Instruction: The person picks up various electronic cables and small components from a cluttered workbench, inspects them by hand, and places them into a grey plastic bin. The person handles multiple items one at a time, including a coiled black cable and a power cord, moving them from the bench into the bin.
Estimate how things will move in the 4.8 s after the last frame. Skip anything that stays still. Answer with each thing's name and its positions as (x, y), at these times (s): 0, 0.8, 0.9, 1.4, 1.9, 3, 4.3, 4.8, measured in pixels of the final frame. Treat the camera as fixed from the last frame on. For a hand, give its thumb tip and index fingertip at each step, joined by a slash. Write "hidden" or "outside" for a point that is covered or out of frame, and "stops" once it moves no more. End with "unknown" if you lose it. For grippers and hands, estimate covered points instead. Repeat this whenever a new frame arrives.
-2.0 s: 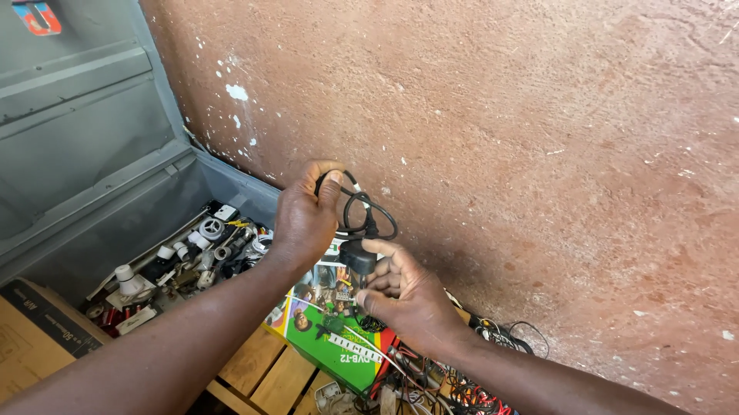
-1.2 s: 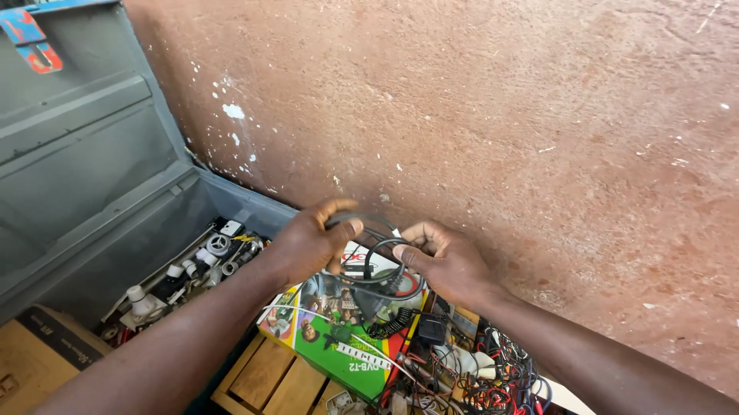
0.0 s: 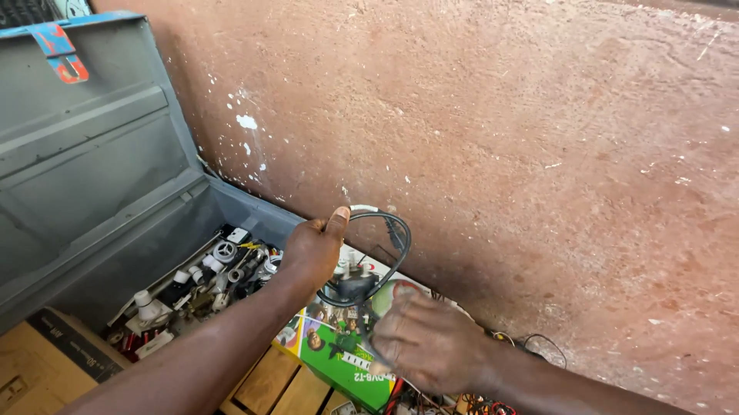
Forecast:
black power cord with three-pin plug: (367, 256) (363, 252) (363, 253) (380, 262) (361, 260) (306, 259) (388, 312) (362, 321)
left hand: (347, 208)/(340, 243) (338, 207)/(325, 242) (340, 206)/(332, 245) (361, 213)/(378, 242) (344, 210)/(346, 249) (275, 186)/(274, 185) (400, 262)/(384, 251) (388, 260)/(382, 296)
right hand: (373, 364)/(377, 340) (404, 315)/(379, 298) (391, 333)/(367, 295) (381, 350)/(363, 313) (357, 353)/(357, 304) (428, 352)/(407, 354) (393, 253)/(388, 281) (385, 270)/(386, 268)

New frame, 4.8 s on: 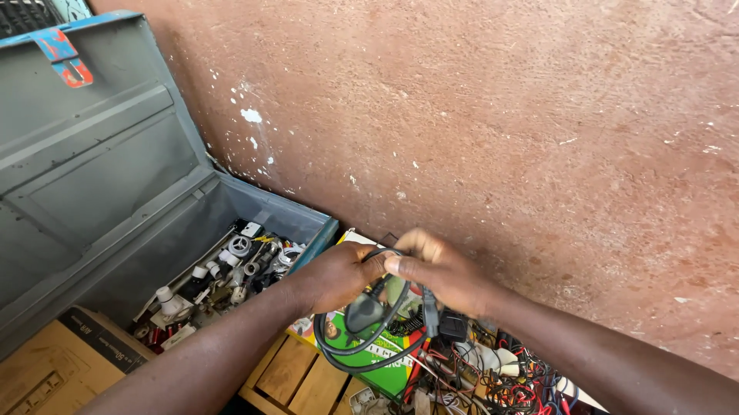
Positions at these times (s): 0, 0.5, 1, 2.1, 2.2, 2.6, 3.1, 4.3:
black power cord with three-pin plug: (372, 314) (391, 308) (391, 296) (373, 273) (376, 274) (386, 287) (381, 287) (395, 244)
left hand: (395, 252)/(391, 288) (393, 256)/(370, 274) (397, 252)/(371, 260) (360, 224)/(354, 252) (364, 226)/(356, 253) (396, 244)/(389, 270) (381, 240)/(381, 264) (389, 238)/(390, 268)
right hand: (393, 261)/(394, 259) (397, 269)/(402, 257) (431, 287)/(410, 256) (392, 254)/(402, 247) (384, 258)/(413, 242) (396, 269)/(397, 260) (394, 275)/(388, 263) (407, 241)/(406, 237)

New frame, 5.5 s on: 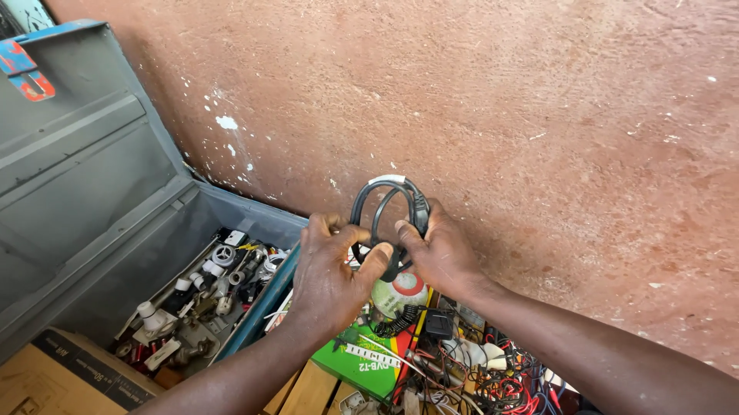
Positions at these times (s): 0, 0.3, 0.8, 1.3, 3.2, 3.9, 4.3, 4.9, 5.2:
black power cord with three-pin plug: (388, 225) (388, 239) (383, 247) (374, 246) (245, 304) (239, 384) hidden hidden hidden
left hand: (376, 248)/(369, 244) (378, 255)/(364, 275) (347, 237)/(357, 238) (355, 229)/(362, 233) (233, 288)/(231, 277) (230, 361)/(226, 358) (243, 360)/(239, 351) (285, 274)/(285, 235) (375, 344)/(385, 308)
right hand: (404, 218)/(413, 219) (405, 225)/(422, 217) (392, 241)/(387, 242) (383, 238)/(383, 245) unknown

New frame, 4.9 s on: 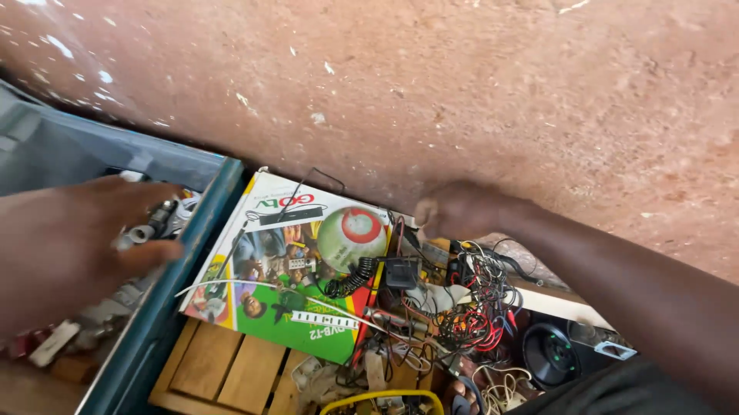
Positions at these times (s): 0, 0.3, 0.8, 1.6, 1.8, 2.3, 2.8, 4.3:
black spiral cable with small LED bulb: (351, 280) (351, 280) (345, 289) (283, 217) (278, 216) (275, 211) (259, 205) (264, 218)
left hand: (184, 250)/(178, 189) (321, 355)/(331, 296) (260, 355)/(266, 308) (287, 285)/(294, 282) (287, 268)/(304, 268) (266, 248)/(289, 239) (250, 219)/(267, 215) (272, 244)/(283, 243)
right hand: (420, 239)/(420, 232) (403, 289)/(383, 249) (369, 267)/(388, 263) (308, 184)/(303, 190) (320, 201)/(313, 198) (318, 231)/(319, 228) (305, 289)/(283, 255) (301, 259)/(296, 250)

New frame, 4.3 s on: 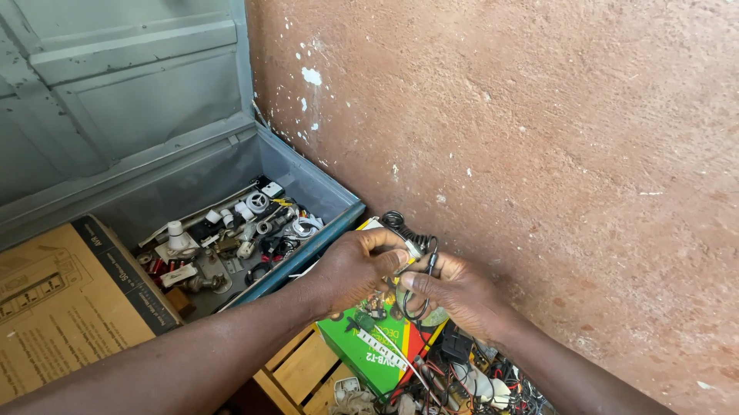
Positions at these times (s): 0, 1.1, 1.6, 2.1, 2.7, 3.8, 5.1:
black spiral cable with small LED bulb: (406, 240) (417, 235) (425, 232) (435, 230) (431, 232) (424, 255) (415, 273)
left hand: (408, 256)/(411, 259) (400, 261)/(409, 264) (412, 269)/(410, 251) (417, 264)/(417, 250) (411, 268)/(413, 248) (394, 245)/(394, 228) (406, 255)/(409, 247)
right hand: (408, 280)/(403, 274) (415, 266)/(414, 244) (429, 268)/(421, 248) (434, 262)/(425, 250) (431, 262)/(420, 251) (456, 259)/(442, 227) (428, 257)/(420, 247)

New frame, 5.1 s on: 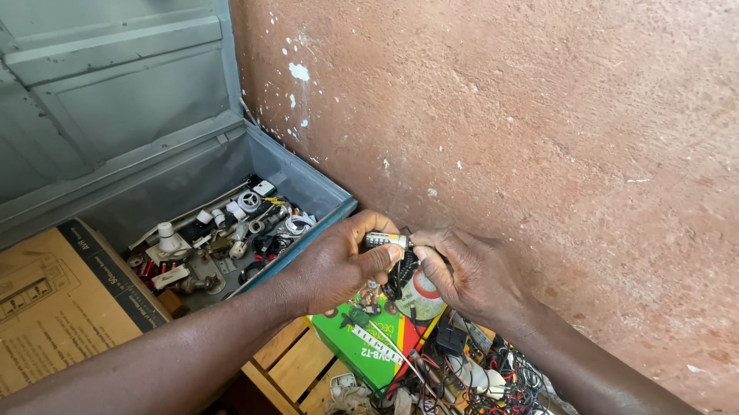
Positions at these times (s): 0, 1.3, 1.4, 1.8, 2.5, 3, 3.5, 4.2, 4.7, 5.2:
black spiral cable with small LED bulb: (402, 265) (388, 262) (380, 279) (401, 286) (424, 270) (450, 293) (439, 298) (455, 297) (440, 300) (408, 257)
left hand: (397, 249)/(400, 241) (397, 246)/(400, 238) (397, 248)/(398, 239) (401, 248)/(395, 240) (409, 270)/(413, 255) (410, 266)/(415, 248) (409, 271)/(415, 248) (411, 259)/(426, 240) (404, 267)/(408, 238) (390, 260)/(407, 233)
right hand: (419, 251)/(411, 241) (391, 282)/(384, 269) (389, 285)/(384, 284) (413, 276)/(428, 292) (431, 249)/(411, 244) (432, 263)/(408, 249) (415, 259)/(394, 277) (427, 253)/(417, 294) (417, 254)/(410, 289) (414, 259)/(402, 253)

